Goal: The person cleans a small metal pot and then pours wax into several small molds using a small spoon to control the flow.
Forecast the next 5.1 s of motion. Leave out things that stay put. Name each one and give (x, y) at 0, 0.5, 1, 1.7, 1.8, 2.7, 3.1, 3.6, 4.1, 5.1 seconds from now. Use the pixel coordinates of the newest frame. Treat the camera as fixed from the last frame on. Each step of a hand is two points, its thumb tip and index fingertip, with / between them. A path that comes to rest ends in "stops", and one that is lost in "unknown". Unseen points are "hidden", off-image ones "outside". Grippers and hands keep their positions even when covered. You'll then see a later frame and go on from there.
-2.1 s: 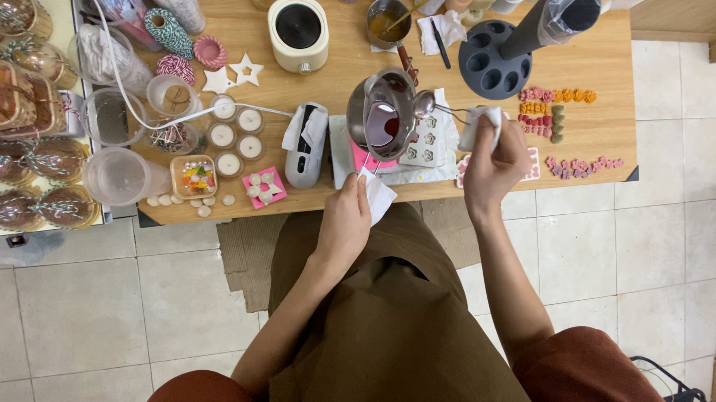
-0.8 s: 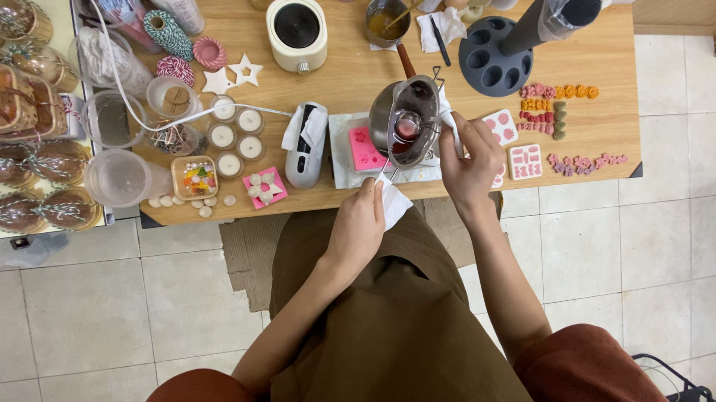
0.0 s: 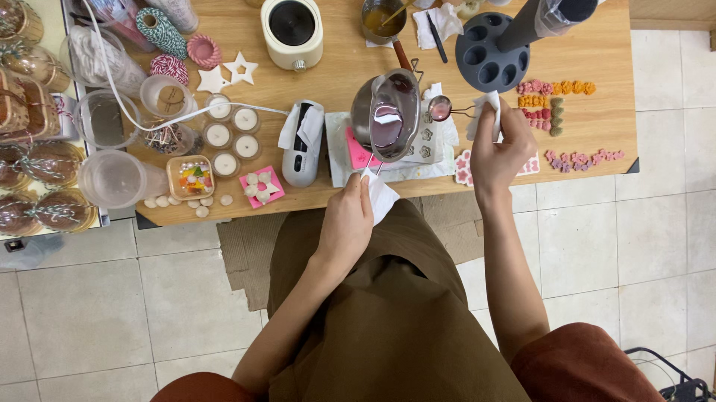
small steel melting pot: (386, 115) (364, 100) (365, 104) (365, 105) (365, 106) (398, 120) (403, 121) (385, 114) (372, 107) (371, 109)
small metal spoon: (445, 109) (442, 107) (439, 105) (433, 114) (434, 113) (405, 118) (411, 120) (443, 106) (438, 104) (434, 106)
white folded tissue: (381, 197) (366, 187) (368, 189) (369, 190) (369, 190) (390, 201) (393, 202) (380, 195) (371, 190) (371, 191)
white crumpled tissue: (487, 112) (470, 122) (454, 129) (440, 139) (442, 140) (433, 125) (449, 123) (493, 110) (467, 116) (459, 124)
left hand: (367, 180)/(363, 189) (350, 174)/(349, 182) (352, 175)/(349, 186) (353, 175)/(350, 185) (354, 176)/(351, 186) (375, 186)/(371, 195) (379, 189)/(375, 194) (367, 180)/(364, 187) (356, 176)/(354, 187) (357, 177)/(354, 185)
right hand: (489, 104)/(487, 96) (473, 117)/(474, 105) (461, 129)/(457, 116) (452, 140)/(443, 129) (452, 143)/(445, 130) (435, 128)/(432, 113) (448, 122)/(448, 107) (497, 103)/(490, 109) (468, 111)/(468, 101) (463, 123)/(463, 109)

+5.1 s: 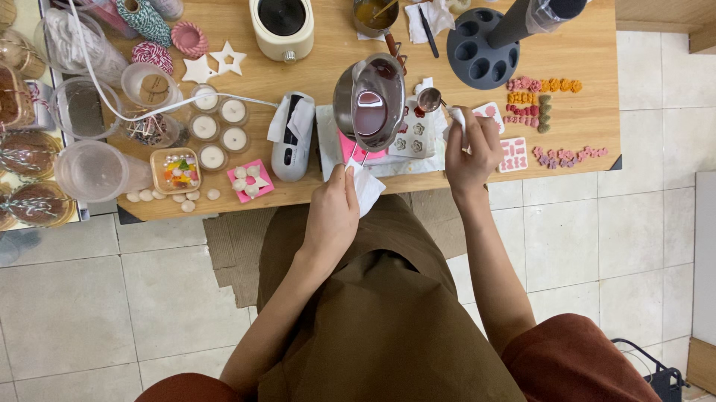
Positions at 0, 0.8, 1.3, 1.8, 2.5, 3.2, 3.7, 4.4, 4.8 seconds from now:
small steel melting pot: (369, 103) (397, 113) (401, 113) (393, 110) (370, 98) (370, 100) (373, 103) (396, 114) (396, 114)
small metal spoon: (433, 102) (413, 106) (411, 112) (415, 120) (438, 117) (438, 117) (441, 119) (404, 107) (404, 110)
white folded tissue: (367, 186) (387, 195) (389, 197) (383, 194) (367, 185) (368, 185) (369, 188) (385, 196) (385, 197)
white crumpled tissue: (458, 121) (446, 117) (445, 121) (465, 116) (471, 131) (452, 145) (467, 141) (428, 120) (440, 114)
left hand: (353, 172)/(350, 180) (372, 179)/(368, 187) (375, 182)/(370, 189) (369, 177)/(366, 185) (352, 170)/(349, 179) (353, 170)/(349, 180) (355, 171)/(352, 181) (371, 181)/(365, 187) (370, 181)/(366, 185)
right hand: (462, 120)/(462, 105) (448, 115)/(450, 100) (444, 119)/(444, 106) (468, 113)/(467, 104) (472, 128)/(476, 116) (460, 144)/(455, 132) (473, 138)/(474, 125) (429, 119)/(429, 105) (441, 112)/(442, 96)

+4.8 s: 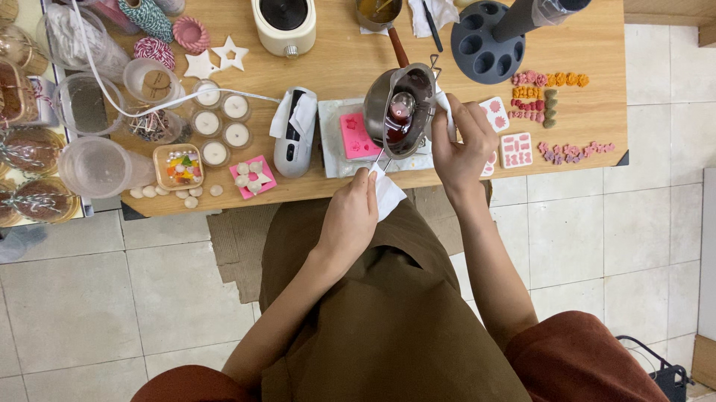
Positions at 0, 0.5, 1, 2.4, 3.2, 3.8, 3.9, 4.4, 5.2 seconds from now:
small steel melting pot: (399, 111) (384, 104) (370, 96) (376, 101) (392, 109) (387, 109) (388, 109) (378, 107) (362, 99)
small metal spoon: (407, 106) (433, 110) (440, 116) (425, 100) (396, 113) (403, 109) (402, 109) (409, 116) (423, 127)
white folded tissue: (388, 193) (377, 186) (368, 181) (371, 184) (381, 194) (379, 193) (379, 193) (373, 191) (362, 185)
white crumpled tissue: (444, 109) (479, 113) (470, 129) (478, 108) (431, 117) (439, 114) (438, 115) (455, 115) (450, 144)
left hand: (373, 177)/(369, 182) (363, 170)/(360, 175) (354, 165)/(350, 174) (358, 169)/(353, 180) (367, 179)/(363, 185) (364, 177)/(360, 186) (364, 178)/(360, 187) (358, 175)/(354, 184) (346, 169)/(342, 180)
right hand: (445, 108)/(446, 92) (482, 107)/(480, 103) (472, 127)/(474, 114) (481, 104)/(475, 104) (430, 116)/(431, 100) (439, 113)/(439, 96) (439, 113)/(439, 99) (457, 110)/(458, 99) (454, 142)/(454, 130)

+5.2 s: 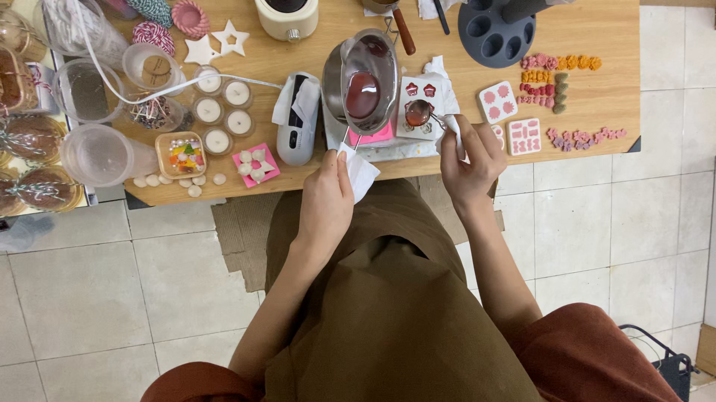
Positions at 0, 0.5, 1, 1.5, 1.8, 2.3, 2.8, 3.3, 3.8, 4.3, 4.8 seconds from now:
small steel melting pot: (360, 84) (360, 82) (360, 82) (369, 89) (379, 94) (383, 94) (369, 90) (363, 87) stops
small metal spoon: (424, 113) (420, 114) (419, 115) (417, 95) (393, 89) (393, 91) (408, 105) (417, 115) (417, 114) (431, 108) (436, 117)
white folded tissue: (361, 173) (360, 172) (361, 172) (365, 175) (372, 180) (374, 181) (366, 176) stops
white crumpled tissue: (452, 130) (437, 144) (435, 144) (469, 108) (418, 98) (424, 96) (455, 101) (449, 126) (445, 130) (478, 117) (459, 138)
left hand: (345, 157)/(342, 168) (344, 156)/(341, 167) (344, 156)/(341, 166) (351, 159)/(346, 171) (356, 164)/(353, 171) (359, 165)/(356, 171) (350, 160)/(346, 167) stops
right hand: (455, 128)/(456, 115) (446, 140)/(438, 129) (443, 139)/(437, 129) (469, 101)/(468, 91) (420, 100)/(419, 82) (425, 97)/(425, 79) (459, 98)/(457, 94) (451, 124)/(452, 110) (448, 126)/(448, 115) (484, 111)/(478, 108) (464, 136)/(461, 124)

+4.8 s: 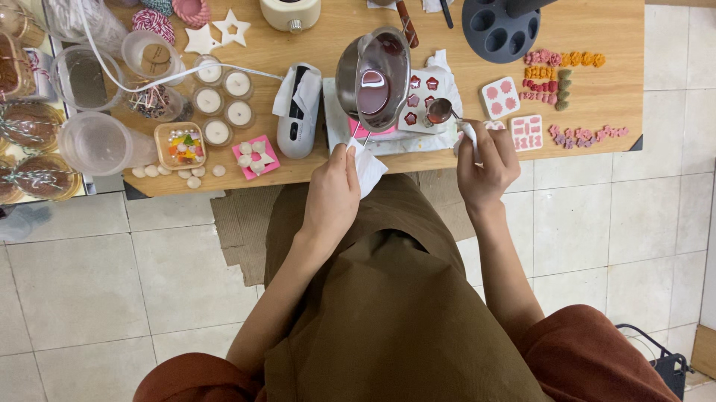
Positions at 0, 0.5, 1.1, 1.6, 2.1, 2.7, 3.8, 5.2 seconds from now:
small steel melting pot: (374, 79) (376, 83) (384, 86) (403, 96) (408, 98) (401, 96) (387, 85) (403, 94)
small metal spoon: (444, 113) (443, 114) (455, 106) (421, 87) (419, 91) (435, 103) (444, 114) (414, 89)
white folded tissue: (368, 168) (370, 170) (372, 174) (383, 184) (386, 183) (381, 182) (371, 175) (383, 184)
white crumpled tissue: (467, 135) (449, 153) (501, 134) (450, 109) (446, 105) (482, 116) (447, 154) (449, 103)
left hand: (354, 151)/(350, 164) (355, 153)/(350, 165) (359, 158)/(352, 169) (370, 163)/(367, 169) (373, 166)/(368, 168) (368, 163)/(363, 170) (357, 156)/(351, 166) (369, 166)/(367, 162)
right hand: (472, 133)/(470, 120) (458, 149)/(453, 139) (507, 127)/(501, 129) (450, 111)/(453, 91) (447, 108)/(450, 90) (486, 110)/(490, 97) (455, 151)/(452, 138) (449, 101)/(452, 84)

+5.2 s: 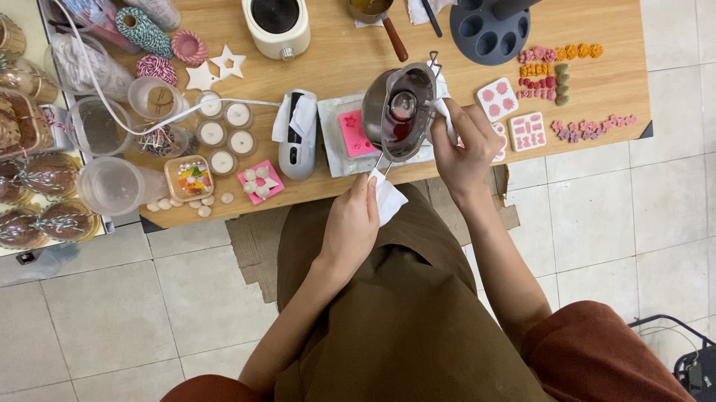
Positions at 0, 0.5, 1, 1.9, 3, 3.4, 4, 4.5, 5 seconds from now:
small steel melting pot: (398, 112) (401, 112) (400, 112) (378, 104) stops
small metal spoon: (408, 106) (410, 110) (411, 111) (437, 124) (436, 123) (436, 122) (436, 121) (436, 122) (435, 102)
white folded tissue: (389, 199) (390, 198) (390, 198) (375, 189) stops
white crumpled tissue: (444, 115) (447, 116) (443, 119) (474, 136) (461, 142) (461, 141) (461, 140) (465, 140) (497, 105)
left hand: (374, 184)/(372, 179) (375, 183)/(373, 178) (375, 182)/(374, 182) (360, 173)/(356, 184) (359, 174)/(354, 185) (358, 174)/(354, 185) (359, 173)/(353, 186) (357, 173)/(353, 184) (356, 174)/(352, 190)
right hand: (443, 113)/(444, 97) (445, 112)/(445, 97) (444, 116)/(444, 100) (478, 128)/(480, 116) (464, 138)/(463, 128) (465, 137)/(464, 127) (466, 137)/(465, 127) (470, 136)/(469, 123) (499, 101)/(494, 98)

